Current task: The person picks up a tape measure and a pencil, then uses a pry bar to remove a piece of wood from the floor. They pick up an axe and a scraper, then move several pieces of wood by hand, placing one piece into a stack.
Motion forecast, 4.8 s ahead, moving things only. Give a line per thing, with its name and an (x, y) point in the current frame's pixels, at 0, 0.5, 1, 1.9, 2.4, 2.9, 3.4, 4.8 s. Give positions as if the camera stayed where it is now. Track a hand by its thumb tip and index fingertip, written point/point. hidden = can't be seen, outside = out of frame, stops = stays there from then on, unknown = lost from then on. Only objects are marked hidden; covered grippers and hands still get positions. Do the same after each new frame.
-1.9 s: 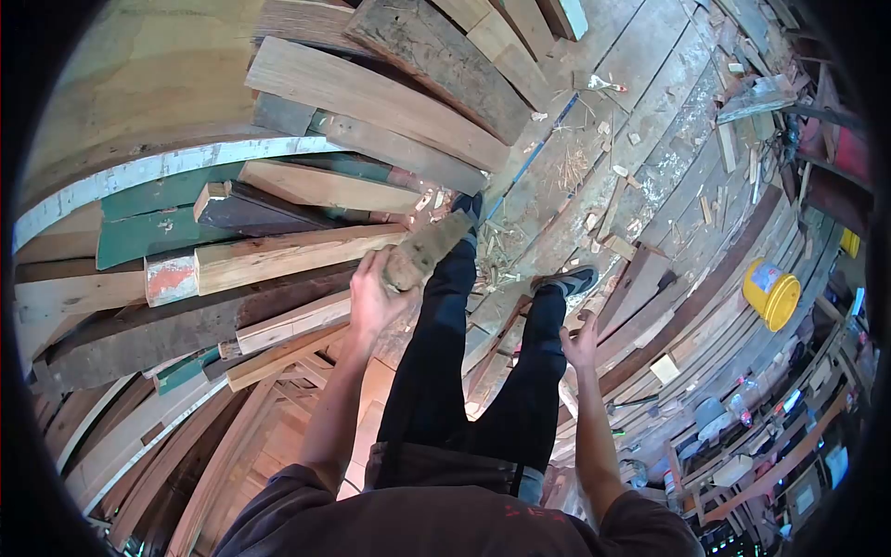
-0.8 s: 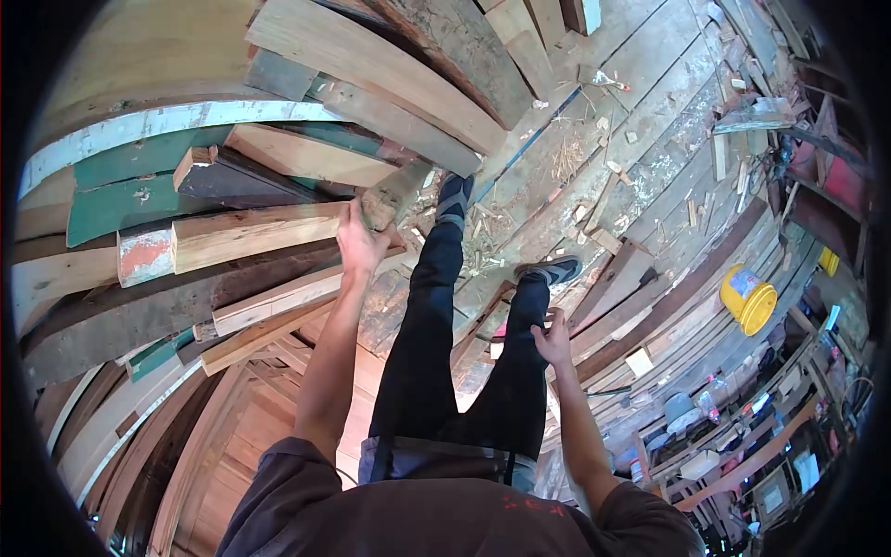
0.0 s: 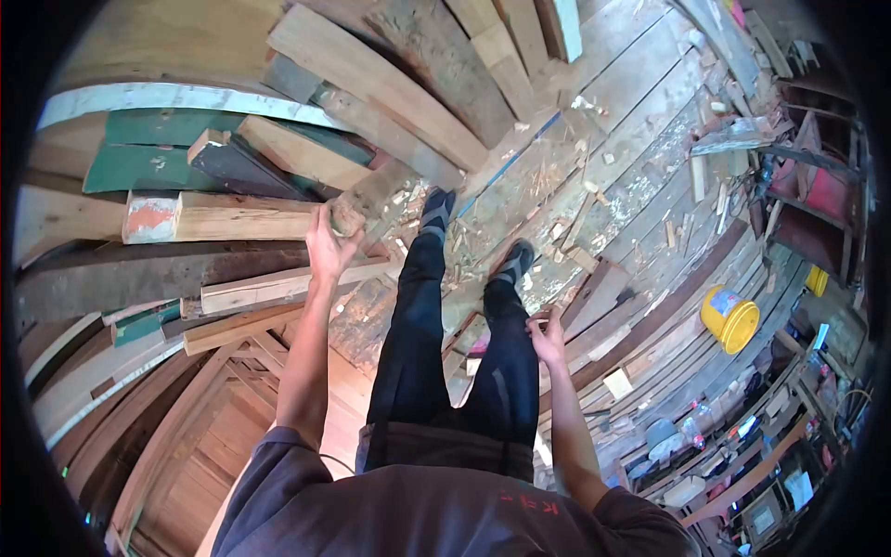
short weathered wooden post: (369, 199) (345, 281) (328, 335) (297, 272) (326, 268) (329, 185) (322, 172) (338, 175)
left hand: (359, 230)/(336, 202) (327, 291)/(280, 266) (309, 332)/(259, 308) (279, 267)/(226, 245) (312, 264)/(267, 243) (339, 191)/(317, 167) (325, 160)/(297, 167) (330, 185)/(297, 185)
right hand: (532, 321)/(542, 308) (646, 398)/(643, 395) (634, 369)/(635, 364) (618, 400)/(615, 393) (626, 424)/(619, 422) (583, 457)/(578, 457) (545, 459)/(542, 460) (504, 490)/(501, 488)

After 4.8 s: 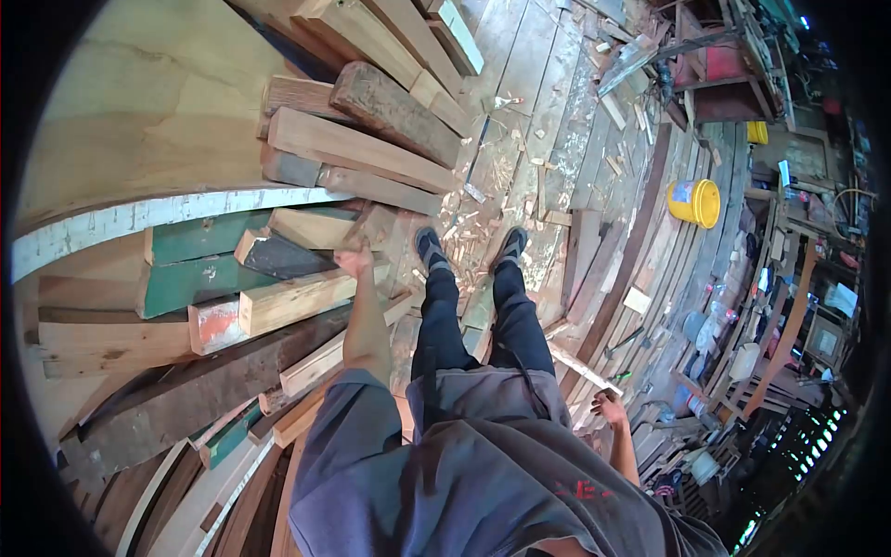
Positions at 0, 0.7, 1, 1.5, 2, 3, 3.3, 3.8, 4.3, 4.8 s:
left hand: (365, 239)/(337, 250) (337, 223)/(306, 235) (348, 238)/(316, 249) (349, 246)/(333, 258) (412, 239)/(409, 241) (617, 195)/(605, 186) (686, 215)/(677, 209) (634, 227)/(630, 218) (627, 236)/(616, 227) (626, 236)/(620, 230)
right hand: (599, 396)/(595, 397) (600, 377)/(596, 379) (598, 374)/(594, 374) (598, 387)/(594, 388) (589, 386)/(585, 383) (656, 347)/(649, 344) (661, 320)/(652, 318) (628, 268)/(624, 265) (618, 223)/(616, 219) (618, 253)/(617, 249)

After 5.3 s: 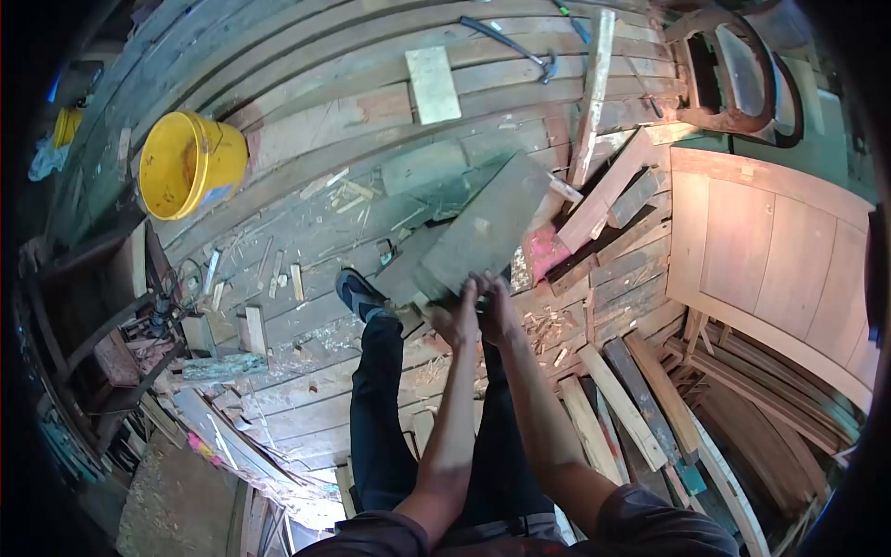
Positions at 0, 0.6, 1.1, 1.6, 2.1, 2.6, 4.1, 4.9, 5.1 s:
thick wide brown timber block: (484, 226) (505, 237) (525, 239) (559, 257) (493, 362) (484, 460) (535, 483) (576, 444) (567, 437)
left hand: (474, 282)/(442, 287) (453, 292)/(456, 299) (534, 296)/(526, 299) (628, 319)/(610, 313) (506, 494)/(515, 459) (498, 527)/(510, 508) (561, 525)/(559, 514) (599, 483)/(594, 475) (593, 475)/(587, 466)
right hand: (489, 277)/(471, 279) (528, 283)/(509, 280) (558, 293)/(534, 290) (613, 307)/(584, 305) (531, 428)/(535, 406) (489, 534)/(501, 515) (551, 534)/(554, 516) (592, 492)/(593, 479) (582, 478)/(580, 463)

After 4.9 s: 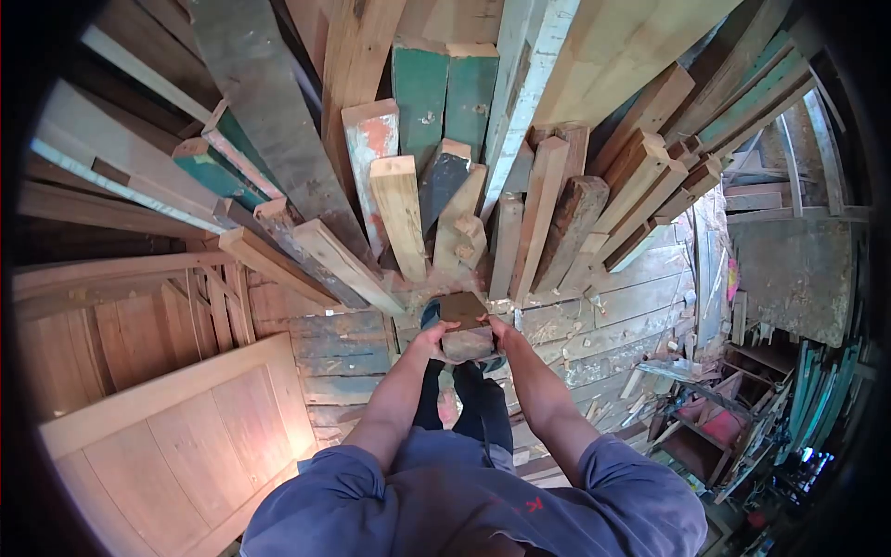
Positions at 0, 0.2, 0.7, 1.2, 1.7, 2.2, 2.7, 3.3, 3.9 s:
thick wide brown timber block: (464, 327) (459, 300) (452, 278) (473, 238) (475, 245) (474, 232) (471, 251) (471, 251) hidden
left hand: (461, 322)/(466, 334) (453, 294)/(457, 303) (425, 248)/(442, 267) (474, 245)/(458, 220) (482, 271)/(467, 238) (485, 244)/(488, 216) (492, 293)/(495, 264) (561, 369)/(565, 343) (627, 414)/(631, 397)
right hand: (476, 318)/(469, 330) (468, 291)/(461, 300) (484, 255)/(462, 270) (493, 276)/(486, 278) (552, 432)/(545, 429) (495, 513)/(486, 511) (491, 515)/(488, 513) (518, 511)/(511, 507) (553, 503)/(546, 500)

